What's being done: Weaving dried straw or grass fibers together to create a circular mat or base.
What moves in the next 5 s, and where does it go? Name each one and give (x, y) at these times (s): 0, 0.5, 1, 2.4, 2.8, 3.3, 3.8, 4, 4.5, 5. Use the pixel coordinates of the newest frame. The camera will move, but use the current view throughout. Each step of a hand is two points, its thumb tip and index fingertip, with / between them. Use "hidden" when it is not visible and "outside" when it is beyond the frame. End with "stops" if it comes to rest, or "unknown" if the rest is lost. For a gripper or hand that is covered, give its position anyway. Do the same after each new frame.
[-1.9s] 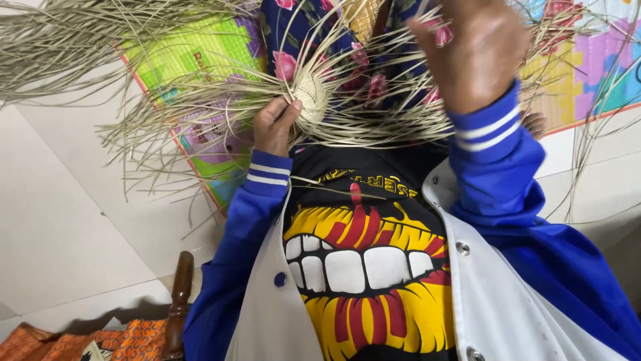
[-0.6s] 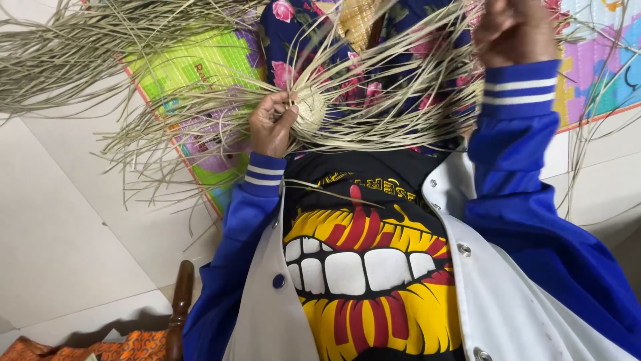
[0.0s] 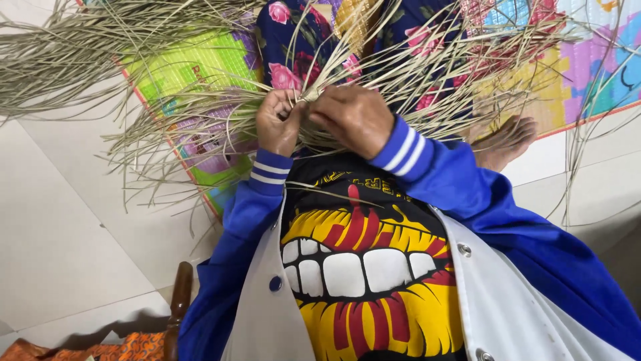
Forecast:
left hand: (304, 103)/(296, 93) (306, 94)/(296, 82) (302, 101)/(293, 107) (300, 118)/(299, 119) (297, 117)/(295, 114) (299, 124)/(301, 123) (300, 121)/(301, 120) (301, 121)/(303, 119) (303, 110)/(302, 114) (297, 113)/(297, 111)
right hand: (314, 110)/(316, 108) (319, 89)/(318, 83) (321, 83)/(325, 80) (286, 168)/(291, 165) (339, 101)/(349, 101) (307, 120)/(308, 120) (312, 124)/(319, 123) (310, 125)/(322, 128) (298, 102)/(303, 106) (306, 114)/(314, 111)

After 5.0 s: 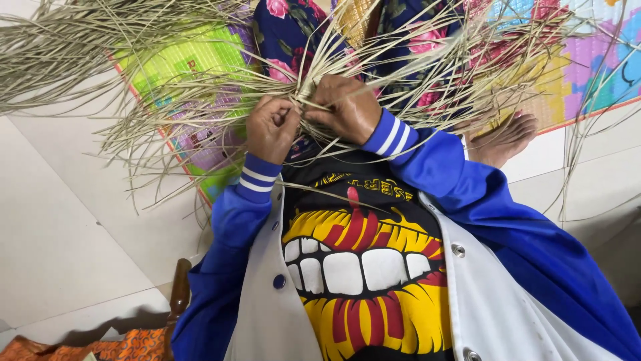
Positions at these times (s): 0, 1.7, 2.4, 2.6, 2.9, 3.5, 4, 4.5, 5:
round woven straw base with long loose fibers: (306, 98) (306, 101) (309, 101) (311, 100) (306, 111) (293, 114) (295, 116) (300, 111) (307, 114)
left hand: (297, 111)/(298, 109) (298, 105)/(292, 110) (297, 103)/(292, 107) (298, 96)/(296, 104) (296, 107)/(292, 114) (279, 115)/(278, 118) (283, 120)/(285, 119) (291, 122)/(292, 122) (296, 120)/(296, 125)
right hand: (307, 112)/(314, 109) outside (305, 313)/(313, 300) (288, 183)/(280, 185) (308, 104)/(306, 100) (286, 103)/(289, 104) (298, 131)/(303, 132) (312, 119)/(326, 120) (295, 99)/(306, 113)

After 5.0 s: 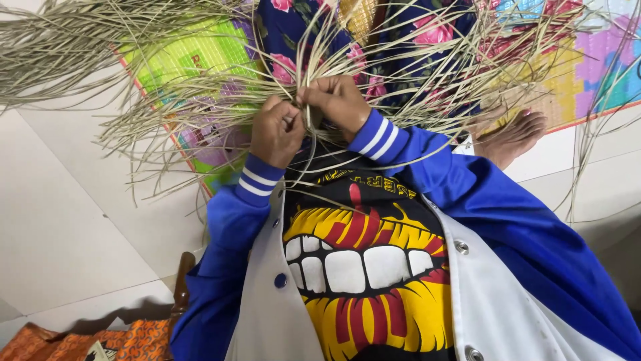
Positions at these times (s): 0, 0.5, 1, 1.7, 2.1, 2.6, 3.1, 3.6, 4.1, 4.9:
round woven straw base with long loose fibers: (309, 108) (301, 104) (303, 103) (305, 93) (305, 100) (305, 105) (304, 105) (303, 93) (307, 92) (304, 98)
left hand: (298, 115)/(298, 120) (295, 105)/(290, 106) (296, 106)/(291, 99) (299, 105)/(287, 99) (302, 112)/(283, 96) (295, 106)/(283, 96) (298, 109)/(291, 99) (294, 107)/(293, 101) (286, 99)/(289, 108) (289, 102)/(286, 116)
right hand: (296, 93)/(306, 107) (300, 107)/(307, 100) (299, 105)/(294, 93) (300, 121)/(308, 119) (316, 91)/(314, 93) (311, 91)/(303, 90) (297, 100)/(281, 84) (303, 116)/(308, 113) (305, 130)/(297, 120) (486, 28)/outside

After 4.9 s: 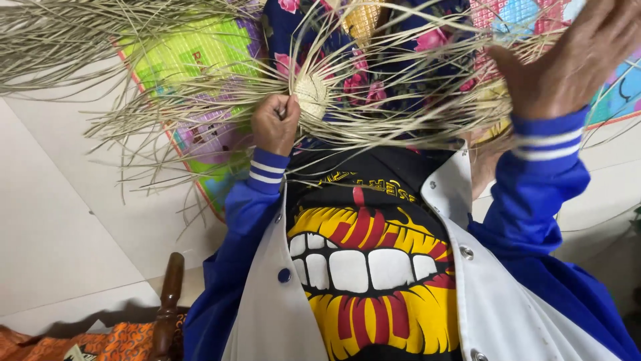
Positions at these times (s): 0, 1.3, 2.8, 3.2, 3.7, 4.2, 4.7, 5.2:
round woven straw base with long loose fibers: (309, 97) (301, 106) (301, 95) (296, 102) (304, 97) (301, 98) (299, 118) (303, 108)
left hand: (294, 100)/(291, 114) (223, 128)/(206, 108) (284, 105)/(261, 97) (279, 28)/(268, 47) (281, 113)/(270, 115) (283, 126)/(277, 122) (277, 135)/(275, 134) (287, 125)/(284, 124)
right hand: (490, 44)/outside (320, 134)/(308, 102) (312, 146)/(311, 109) (311, 151)/(305, 118) (310, 158)/(313, 118) (309, 97)/(293, 53) (311, 128)/(292, 104) (318, 110)/(323, 104)

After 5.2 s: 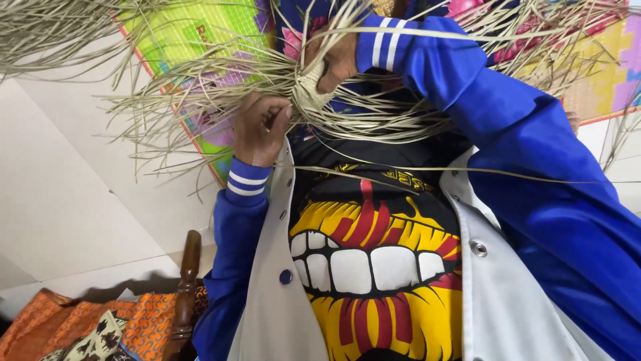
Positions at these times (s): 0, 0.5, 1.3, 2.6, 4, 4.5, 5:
round woven straw base with long loose fibers: (309, 89) (309, 93) (306, 78) (309, 74) (300, 75) stops
left hand: (291, 110)/(288, 108) (287, 108)/(289, 104) (282, 95)/(281, 100) (307, 99)/(281, 77) (291, 94)/(285, 95) (299, 91)/(294, 98) (302, 91)/(295, 91)
right hand: (326, 90)/(331, 83) (323, 99)/(311, 83) (318, 84)/(309, 58) (315, 65)/(309, 62) (304, 137)/(299, 110) (324, 117)/(314, 91) (331, 115)/(320, 76)

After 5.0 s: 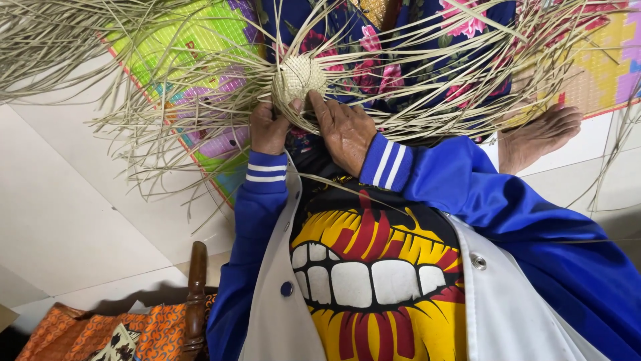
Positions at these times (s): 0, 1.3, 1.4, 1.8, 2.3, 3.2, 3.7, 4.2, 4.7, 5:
left hand: (298, 101)/(292, 102) (298, 105)/(292, 95) (299, 104)/(291, 94) (296, 104)/(289, 93) (298, 108)/(292, 96) (285, 89)/(285, 95) (296, 101)/(292, 95) (293, 103)/(285, 88) (279, 119)/(258, 98) (286, 136)/(275, 131)
right hand: (327, 124)/(315, 87) (324, 132)/(310, 108) (323, 133)/(309, 110) (322, 130)/(307, 99) (324, 130)/(309, 95) (324, 132)/(307, 100) (324, 129)/(308, 96) (327, 129)/(310, 97) (329, 145)/(312, 99) (339, 106)/(327, 62)

